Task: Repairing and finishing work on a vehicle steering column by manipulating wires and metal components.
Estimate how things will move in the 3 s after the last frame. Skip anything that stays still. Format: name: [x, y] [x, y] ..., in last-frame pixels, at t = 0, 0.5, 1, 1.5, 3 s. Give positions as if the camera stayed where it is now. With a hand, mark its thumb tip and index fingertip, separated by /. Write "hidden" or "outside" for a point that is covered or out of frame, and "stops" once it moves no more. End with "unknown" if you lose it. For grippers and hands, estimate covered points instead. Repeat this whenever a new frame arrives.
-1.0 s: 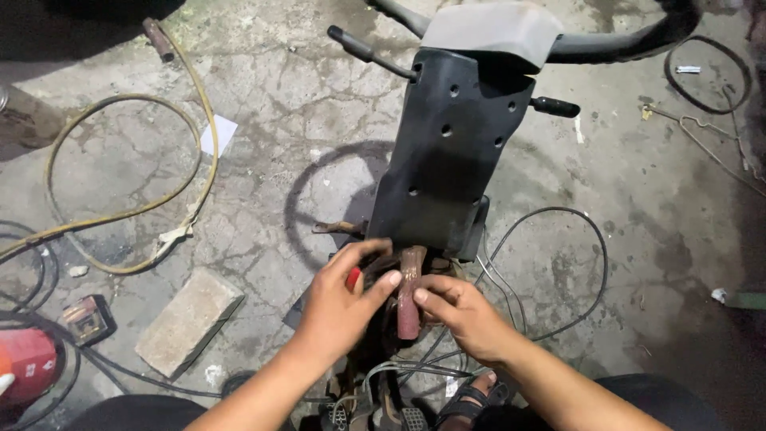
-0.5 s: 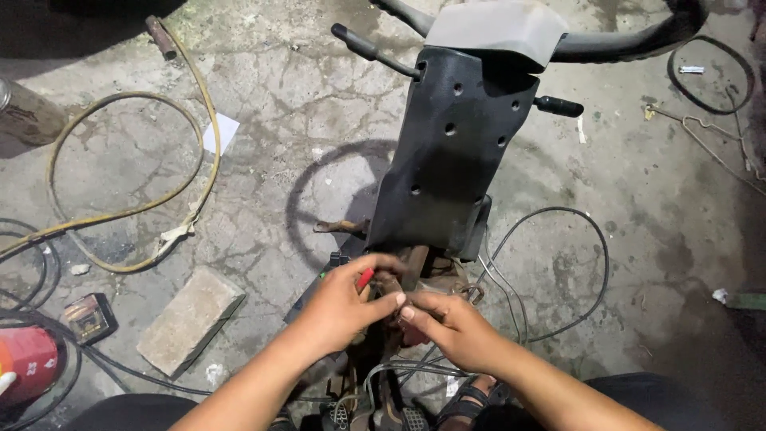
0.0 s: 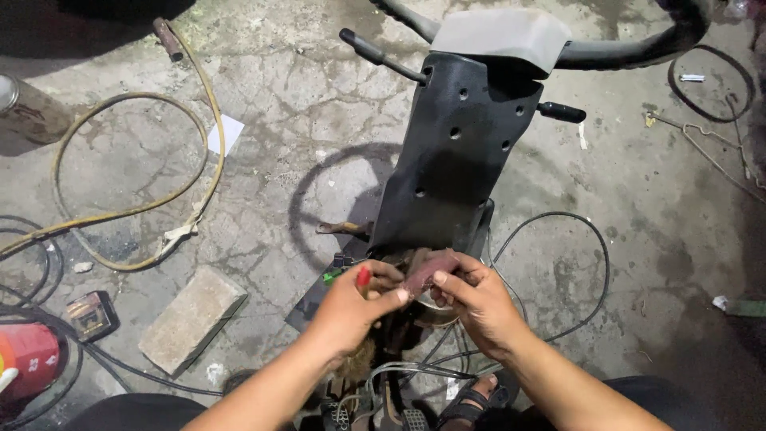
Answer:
short reddish metal tube: [429, 273] [427, 270] [403, 305] [406, 308] [418, 265]
small red marker-like tool: [363, 278] [355, 298] [338, 339] [342, 350] [358, 331]
left hand: [406, 296]/[398, 283] [376, 283]/[393, 282] [362, 337]/[360, 317] [356, 349]/[351, 331] [367, 332]/[366, 315]
right hand: [435, 278]/[429, 265] [430, 285]/[417, 267] [410, 324]/[394, 293] [413, 321]/[393, 296] [428, 295]/[402, 264]

